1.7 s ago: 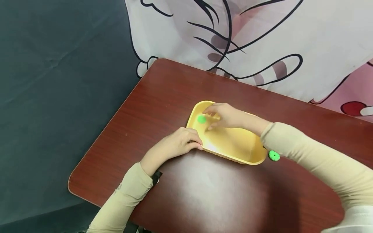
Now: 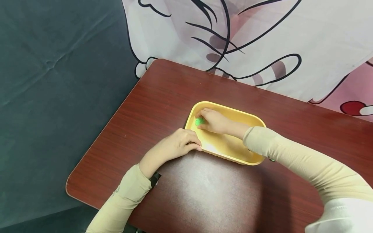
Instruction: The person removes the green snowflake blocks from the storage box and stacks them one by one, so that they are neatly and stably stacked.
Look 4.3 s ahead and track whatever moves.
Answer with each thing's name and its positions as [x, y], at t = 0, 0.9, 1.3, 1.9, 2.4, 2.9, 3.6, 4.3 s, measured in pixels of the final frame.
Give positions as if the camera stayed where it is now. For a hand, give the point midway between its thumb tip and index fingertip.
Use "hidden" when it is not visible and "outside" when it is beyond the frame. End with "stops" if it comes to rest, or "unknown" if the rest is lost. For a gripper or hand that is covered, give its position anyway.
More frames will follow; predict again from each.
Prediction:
green snowflake block: [199, 121] [223, 120] [256, 136] [286, 153] [283, 152] [276, 153] stops
right hand: [197, 123] [224, 122] [260, 139] [291, 155] [287, 153] [279, 154] [276, 154] [276, 154]

